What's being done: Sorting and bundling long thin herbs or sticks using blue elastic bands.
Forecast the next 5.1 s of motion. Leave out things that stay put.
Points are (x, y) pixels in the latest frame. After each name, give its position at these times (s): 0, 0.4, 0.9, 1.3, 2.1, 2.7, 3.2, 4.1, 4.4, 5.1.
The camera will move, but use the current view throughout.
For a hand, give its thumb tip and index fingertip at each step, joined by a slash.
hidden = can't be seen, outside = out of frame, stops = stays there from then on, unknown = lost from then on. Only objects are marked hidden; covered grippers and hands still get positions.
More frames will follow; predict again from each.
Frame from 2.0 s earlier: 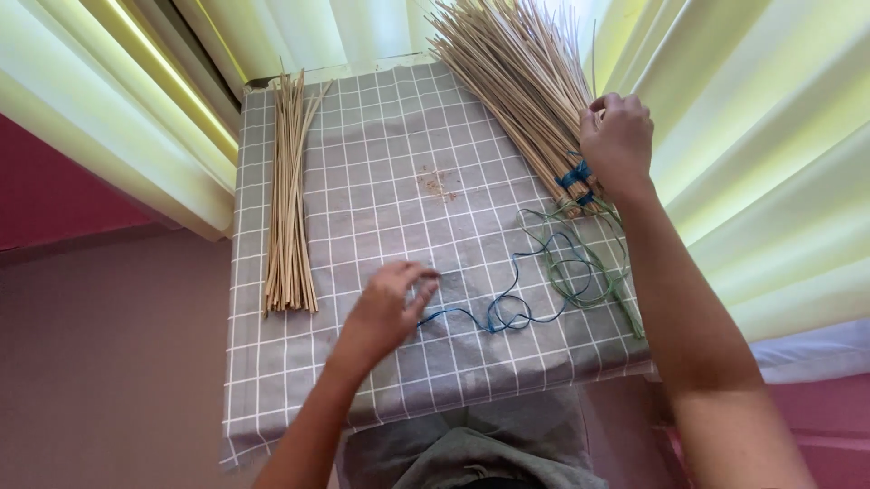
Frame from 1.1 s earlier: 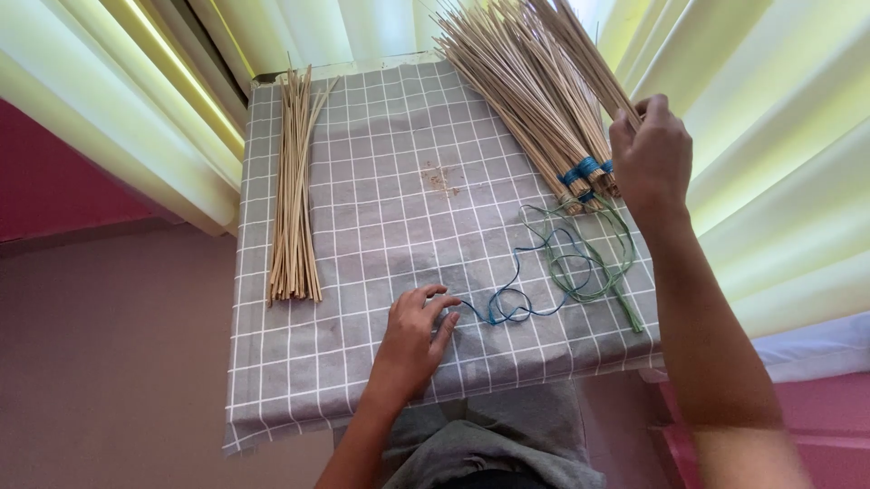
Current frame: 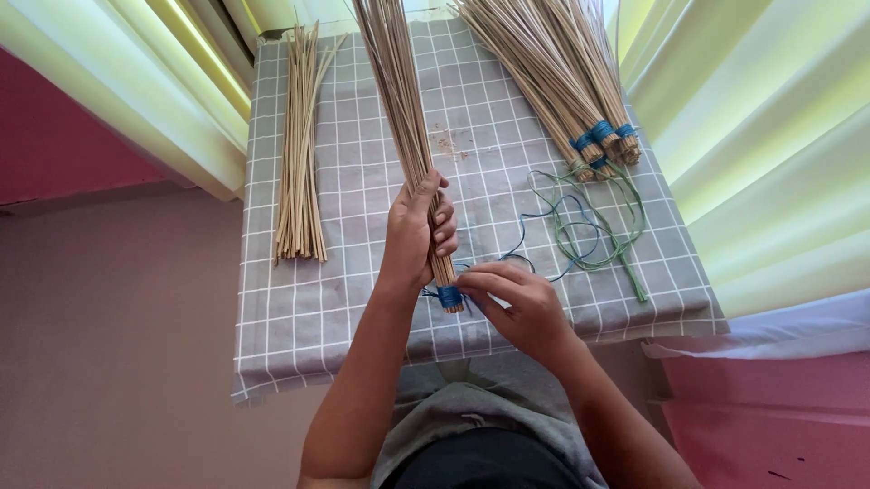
bundle of thin sticks: (411, 136) (434, 138) (394, 135) (268, 132) (175, 180) (189, 172) (211, 151) (373, 138) (353, 130) (299, 98)
blue string: (450, 296) (442, 303) (439, 289) (453, 266) (518, 246) (551, 214) (443, 253) (519, 245) (519, 245) hidden
left hand: (432, 169)/(444, 184) (450, 180)/(458, 193) (415, 168)/(428, 179) (355, 175)/(374, 181) (278, 186)/(294, 183) (308, 191)/(321, 189) (343, 195)/(354, 191) (421, 205)/(437, 210) (417, 194)/(411, 209) (312, 139)/(290, 152)
right hand: (468, 288)/(455, 279) (457, 305)/(446, 297) (458, 284)/(458, 274) (480, 265)/(457, 274) (515, 233)/(512, 230) (520, 206)/(569, 156) (425, 270)/(424, 222) (438, 284)/(421, 275) (426, 293)/(440, 280) (426, 282)/(423, 270)

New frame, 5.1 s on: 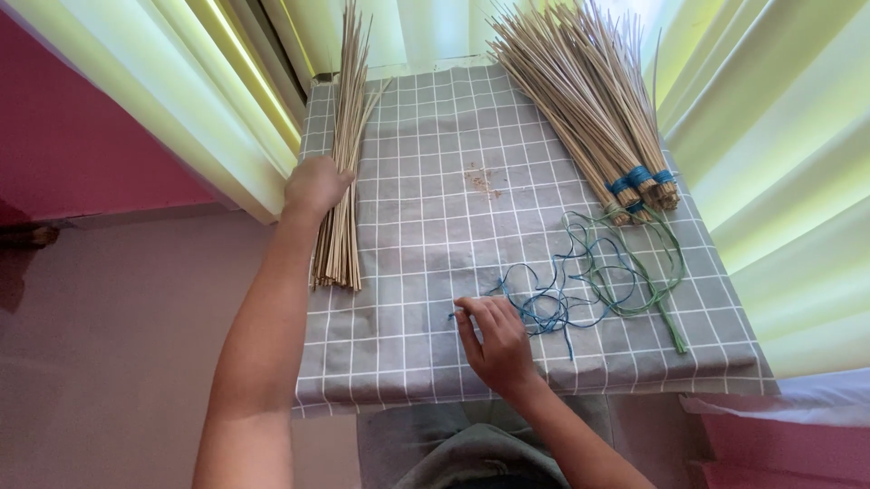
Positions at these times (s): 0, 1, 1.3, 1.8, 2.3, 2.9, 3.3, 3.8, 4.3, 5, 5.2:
bundle of thin sticks: (345, 136) (348, 164) hidden hidden hidden hidden hidden hidden hidden hidden hidden
bundle of thin sticks: hidden hidden hidden hidden hidden (601, 106) (601, 106) (601, 106) (597, 97) (569, 130) (480, 168)
pile of loose sticks: (340, 204) (355, 172) (356, 168) (345, 172) (348, 171) (351, 171) (345, 179) stops
blue string: hidden hidden hidden hidden hidden (636, 174) hidden hidden hidden (619, 264) (541, 322)
left hand: (355, 173)/(333, 184) (377, 184)/(327, 172) (377, 198)/(335, 155) (356, 189)/(337, 157) (370, 187)/(340, 154) (368, 190)/(342, 159) (456, 260)/(454, 238) (485, 307)/(487, 287) (484, 310)/(485, 292) (496, 303)/(497, 274) (482, 228)/(505, 203)
right hand: (456, 316)/(453, 305) (461, 318)/(457, 303) (460, 318)/(456, 303) (460, 319)/(457, 304) (460, 318)/(457, 304) (476, 310)/(464, 301) (634, 152)/(633, 153) (612, 151)/(638, 140) (602, 137)/(636, 126) (616, 202)/(581, 209) (535, 266)/(502, 279)

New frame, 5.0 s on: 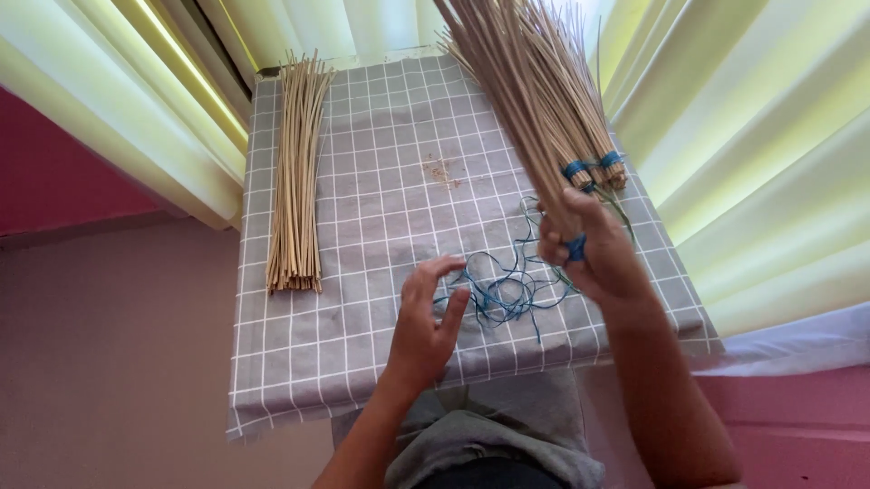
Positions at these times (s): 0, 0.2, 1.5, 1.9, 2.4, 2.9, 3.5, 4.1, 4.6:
bundle of thin sticks: (519, 115) (434, 159) (394, 171) (405, 169) (279, 173) (222, 177) (153, 223) (220, 184) (356, 170)
blue string: (576, 246) (507, 308) (433, 317) (426, 318) (441, 286) (445, 288) (528, 255) (515, 278) hidden
left hand: (462, 294)/(462, 265) (443, 219)/(464, 193) (427, 197)/(427, 207) (434, 197)/(432, 207) (345, 192)/(361, 202) (312, 197)/(330, 195) (227, 215)/(250, 217) (310, 220)/(318, 216) (427, 236)/(426, 230)
right hand: (570, 186)/(538, 195) (498, 254)/(467, 269) (455, 317)/(438, 309) (441, 321)/(439, 316) (449, 293)/(440, 296) (454, 267)/(437, 263) (503, 261)/(506, 240) (541, 229)/(554, 196) (428, 310)/(429, 319)

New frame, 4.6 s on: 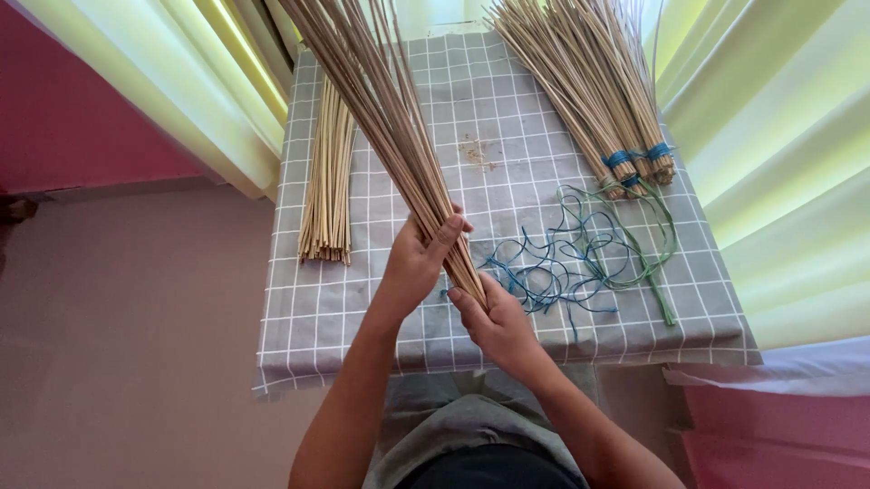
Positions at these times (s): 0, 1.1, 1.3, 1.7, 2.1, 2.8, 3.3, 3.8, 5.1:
bundle of thin sticks: (398, 143) (337, 121) (340, 125) (343, 130) hidden hidden hidden hidden hidden
pile of loose sticks: (330, 156) (330, 156) (330, 156) (347, 141) (362, 125) (347, 131) (345, 130) (352, 130) (338, 137)
left hand: (461, 217)/(460, 211) (346, 152)/(331, 160) (358, 157)/(331, 152) (373, 161)/(328, 142) (387, 163)/(330, 121) (363, 158)/(338, 120) (360, 155)/(348, 124) (376, 158)/(367, 133) (354, 147)/(327, 118)
right hand: (455, 291)/(455, 301) (433, 331)/(428, 306) (431, 331)/(426, 307) (432, 332)/(425, 307) (430, 329)/(426, 304) (378, 328)/(379, 299) stops

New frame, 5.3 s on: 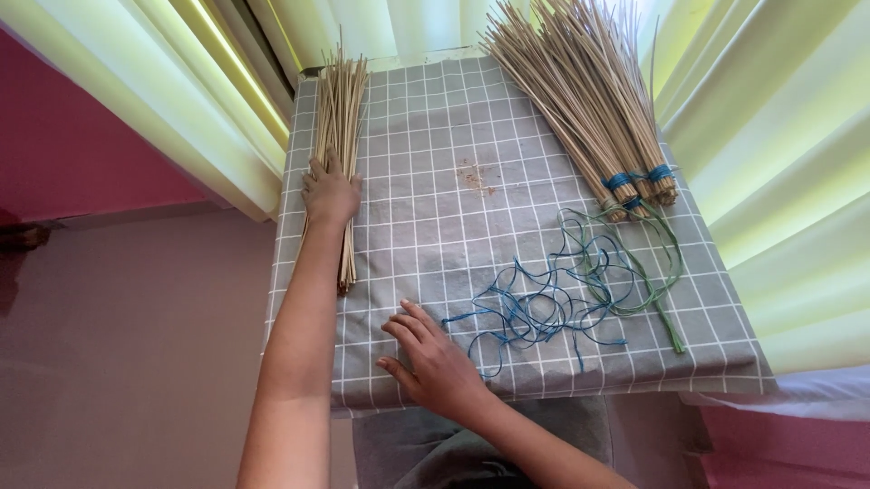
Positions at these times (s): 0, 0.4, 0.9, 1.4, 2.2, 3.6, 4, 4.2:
left hand: (358, 173)/(327, 146) (373, 173)/(317, 144) (353, 169)/(296, 159) (352, 188)/(336, 146) (587, 297)/(566, 236) (613, 334)/(613, 323) (553, 337)/(555, 327) (549, 338)/(551, 326)
right hand: (379, 362)/(383, 327) (372, 373)/(376, 337) (367, 381)/(371, 346) (374, 386)/(370, 353) (460, 247)/(461, 224) (592, 152)/(620, 148) (592, 140)/(620, 132) (598, 131)/(624, 123)

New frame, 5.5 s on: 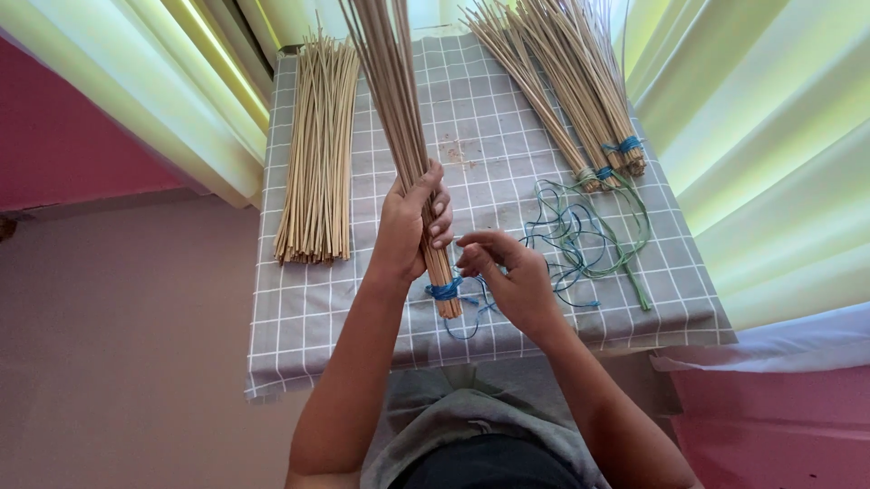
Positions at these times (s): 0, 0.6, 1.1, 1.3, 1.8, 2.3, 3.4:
bundle of thin sticks: (406, 136) (431, 141) (439, 138) (386, 133) (287, 124) (200, 162) (173, 184)
blue string: (444, 289) (434, 292) (441, 294) (452, 277) (460, 273) (506, 243) (409, 281)
left hand: (438, 158)/(437, 183) (458, 168)/(455, 177) (463, 169)/(462, 178) (415, 155)/(423, 168) (373, 168)/(387, 173) (256, 163)/(276, 170) (261, 213)/(275, 215)
right hand: (468, 248)/(459, 241) (455, 302)/(444, 293) (460, 304)/(464, 296) (478, 270)/(475, 270) (488, 242)/(453, 239) (512, 218)/(498, 224) (398, 292)/(394, 272)

